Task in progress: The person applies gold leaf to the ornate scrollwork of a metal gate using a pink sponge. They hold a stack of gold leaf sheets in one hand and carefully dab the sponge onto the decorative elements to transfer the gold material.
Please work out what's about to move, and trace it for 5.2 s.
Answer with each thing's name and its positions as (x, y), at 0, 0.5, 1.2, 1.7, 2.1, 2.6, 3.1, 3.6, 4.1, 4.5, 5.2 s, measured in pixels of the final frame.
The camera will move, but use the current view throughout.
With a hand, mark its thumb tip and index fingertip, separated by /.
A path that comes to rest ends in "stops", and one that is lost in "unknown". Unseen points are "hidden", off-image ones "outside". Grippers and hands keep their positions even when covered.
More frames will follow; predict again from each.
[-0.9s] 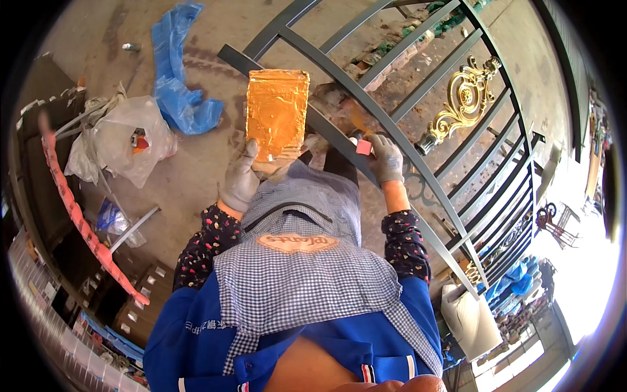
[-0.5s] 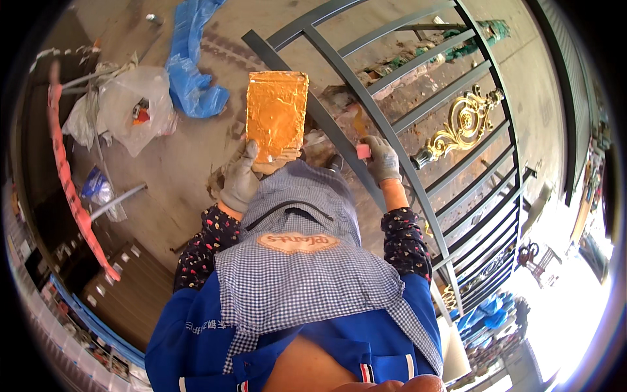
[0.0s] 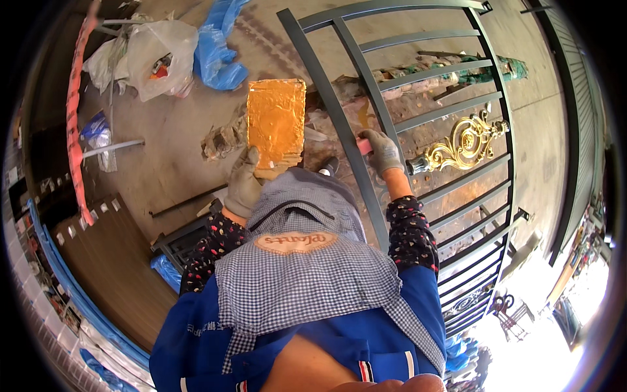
gold-coated cardboard pad: (275, 125) (276, 145) (282, 154) (289, 151) (301, 146) (305, 147) (316, 147) (343, 119) (339, 98) stops
small pink sponge: (364, 146) (377, 163) (382, 178) (388, 169) (380, 170) (376, 185) (390, 193) (393, 192) (387, 171) (396, 190) (394, 181)
left hand: (253, 149)/(271, 134) (257, 174)/(275, 157) (263, 184)/(278, 166) (267, 179)/(283, 163) (277, 172)/(294, 156) (281, 172)/(296, 156) (291, 168)/(308, 154) (318, 129)/(332, 122) (312, 99)/(322, 103) stops
right hand: (369, 149)/(364, 136) (380, 164)/(373, 151) (385, 171)/(376, 163) (386, 174)/(389, 161) (381, 176)/(385, 164) (384, 188)/(381, 178) (383, 195)/(394, 187) (386, 183)/(396, 191) (381, 167)/(389, 175) (390, 179)/(395, 192) (388, 172)/(391, 183)

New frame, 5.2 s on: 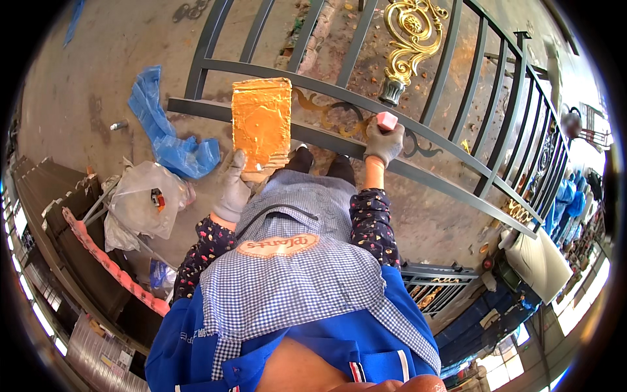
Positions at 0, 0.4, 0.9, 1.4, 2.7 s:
gold-coated cardboard pad: (262, 125) (258, 127) (263, 129) (252, 131) (247, 125)
small pink sponge: (387, 121) (395, 124) (368, 119) (375, 116) (362, 110)
right hand: (375, 119)/(387, 124) (381, 119)/(394, 128) (362, 125)/(375, 121) (360, 114)/(375, 119) (350, 108)/(363, 110)

